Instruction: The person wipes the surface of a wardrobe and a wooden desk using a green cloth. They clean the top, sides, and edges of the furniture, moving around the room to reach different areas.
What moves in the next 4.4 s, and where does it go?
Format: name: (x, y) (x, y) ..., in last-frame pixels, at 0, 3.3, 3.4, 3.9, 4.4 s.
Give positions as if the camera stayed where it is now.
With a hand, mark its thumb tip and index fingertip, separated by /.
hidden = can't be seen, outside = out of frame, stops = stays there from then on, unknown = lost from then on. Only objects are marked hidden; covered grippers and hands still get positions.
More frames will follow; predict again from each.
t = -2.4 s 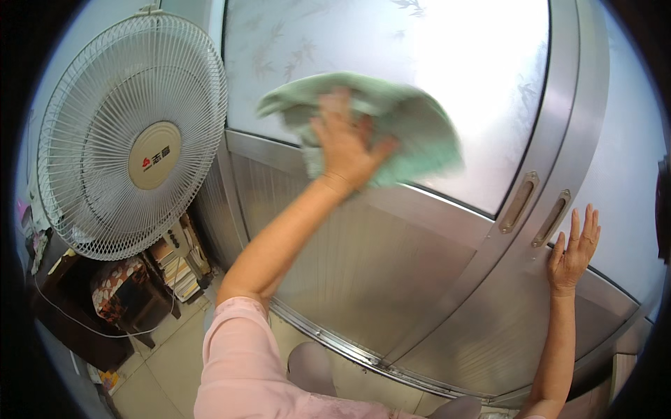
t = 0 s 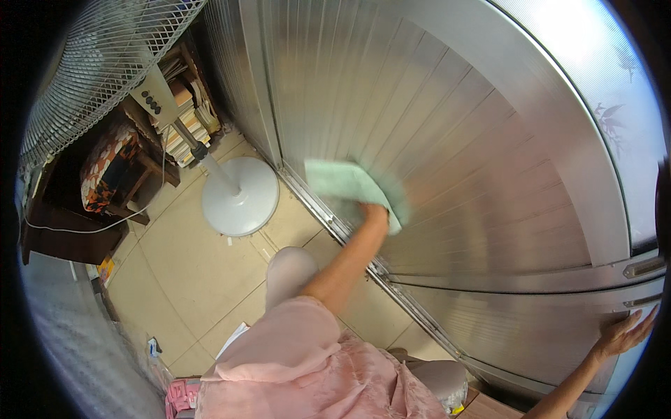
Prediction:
green cloth: (354, 189) (424, 256) (448, 254) (533, 272) (589, 297)
left hand: (371, 186)/(362, 179) (432, 229)/(452, 227) (457, 221)/(480, 221) (515, 317)/(531, 297) (568, 318)/(588, 312)

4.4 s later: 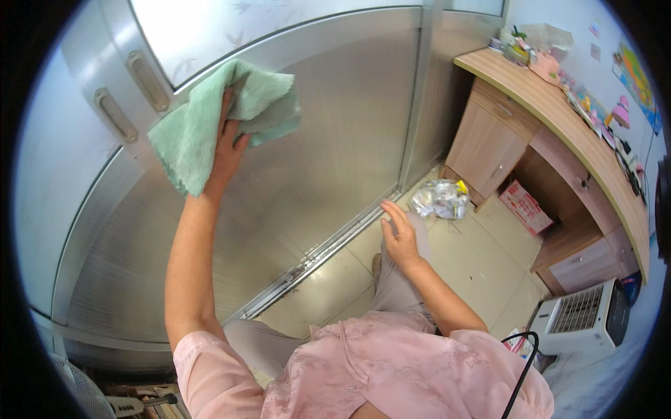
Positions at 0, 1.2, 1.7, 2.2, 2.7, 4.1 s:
green cloth: (218, 120) (284, 71) (351, 94) (323, 221) (370, 187) (370, 204)
left hand: (247, 133)/(238, 111) (310, 102)/(312, 80) (358, 123)/(365, 101) (334, 223)/(345, 211) (375, 196)/(384, 185) (369, 221)/(371, 213)
right hand: (384, 222)/(384, 206) (421, 160)/(420, 147) (423, 176)/(422, 169) (404, 228)/(402, 226) (397, 245)/(393, 238) (400, 249)/(399, 237)

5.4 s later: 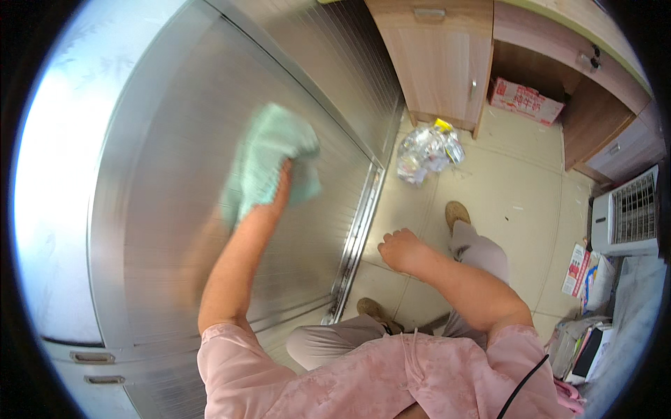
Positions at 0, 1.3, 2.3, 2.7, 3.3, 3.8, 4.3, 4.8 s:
green cloth: (270, 157) (214, 231) (270, 102) (257, 111) (226, 70) (310, 138) (206, 85) (197, 68)
left hand: (287, 167)/(277, 145) (232, 236)/(209, 201) (292, 109)/(278, 87) (277, 82)/(256, 64) (245, 76)/(230, 59) (324, 145)/(312, 123) (239, 73)/(205, 55) (204, 73)/(184, 43)
right hand: (391, 257)/(390, 254) (425, 314)/(426, 307) unknown

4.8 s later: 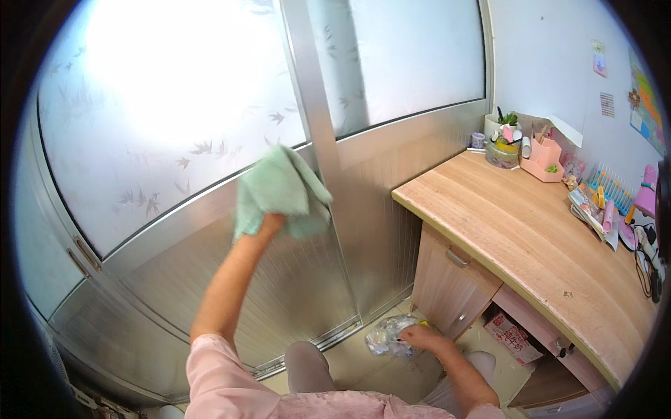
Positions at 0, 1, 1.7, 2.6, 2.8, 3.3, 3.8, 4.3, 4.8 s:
green cloth: (281, 191) (365, 129) (376, 162) (393, 165) (373, 184) (366, 260) (408, 297) (373, 226) (407, 238)
left hand: (284, 195)/(285, 165) (379, 136)/(382, 116) (393, 146)/(392, 139) (390, 174)/(396, 159) (376, 204)/(379, 189) (368, 274)/(374, 260) (401, 287)/(401, 293) (394, 360)/(393, 354) (384, 366)/(385, 355)
right hand: (400, 336)/(403, 339) (399, 351)/(405, 350) (403, 349)/(406, 348) (408, 349)/(410, 350) (407, 349)/(406, 350) (411, 348)/(412, 347) (406, 298)/(411, 287) (365, 238)/(387, 224) (404, 242)/(415, 236)

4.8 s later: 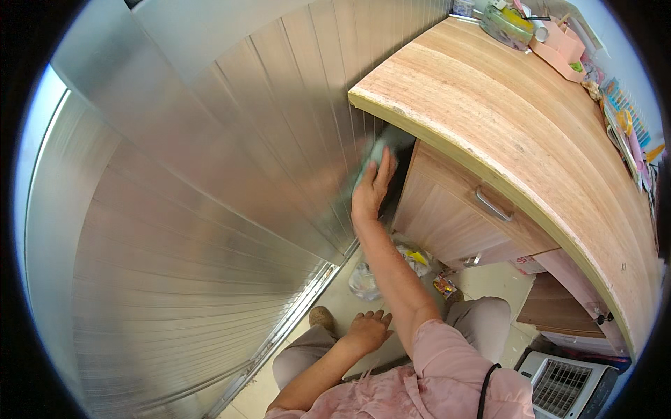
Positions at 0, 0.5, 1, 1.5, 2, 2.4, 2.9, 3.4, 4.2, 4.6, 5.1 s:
green cloth: (375, 155) (340, 252) (366, 201) (516, 107) (469, 110) (612, 206) (495, 137) (635, 264) (540, 105) (604, 168) (579, 217)
left hand: (391, 335)/(386, 317) (390, 334)/(386, 320) (390, 333)/(384, 322) (390, 320)/(385, 304) (389, 312)/(384, 295) (385, 308)/(380, 292) (385, 303)/(380, 287) (393, 306)/(388, 289) (398, 299)/(395, 285) stops
right hand: (373, 162)/(387, 149) (350, 230)/(349, 232) (342, 225)/(352, 206) (538, 83)/(531, 60) (448, 106)/(440, 77) (616, 200)/(614, 185) (483, 136)/(469, 102) (636, 257)/(636, 254) (533, 104)/(528, 84) (599, 178)/(595, 152) (575, 223)/(573, 186)

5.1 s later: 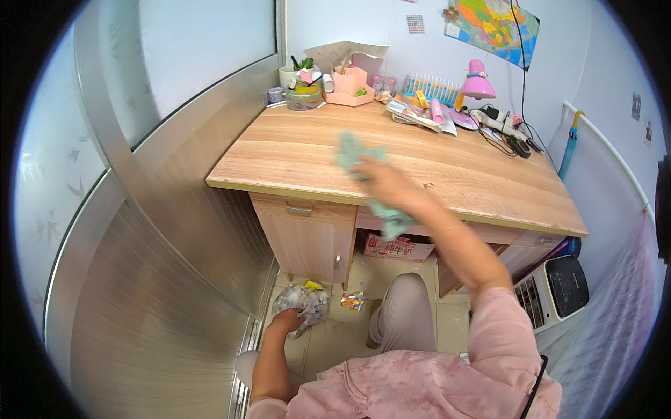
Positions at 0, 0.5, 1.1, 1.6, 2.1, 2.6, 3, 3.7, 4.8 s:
green cloth: (371, 183) (483, 173) (466, 180) (515, 200) (560, 222) (511, 179) (563, 205) (502, 195) (515, 177)
left hand: (306, 318)/(301, 312) (274, 209)/(274, 203) (344, 173)/(326, 161) (346, 170)/(328, 158) (354, 170)/(335, 159) (345, 171)/(328, 159) (341, 171)/(326, 159) (344, 169)/(327, 159) (356, 169)/(336, 159)
right hand: (368, 188)/(355, 169) (491, 168)/(486, 169) (478, 188)/(458, 175) (519, 202)/(511, 187) (563, 229)/(560, 214) (507, 196)/(496, 180) (544, 207)/(545, 196) (503, 220)/(503, 205) (503, 189)/(503, 182)

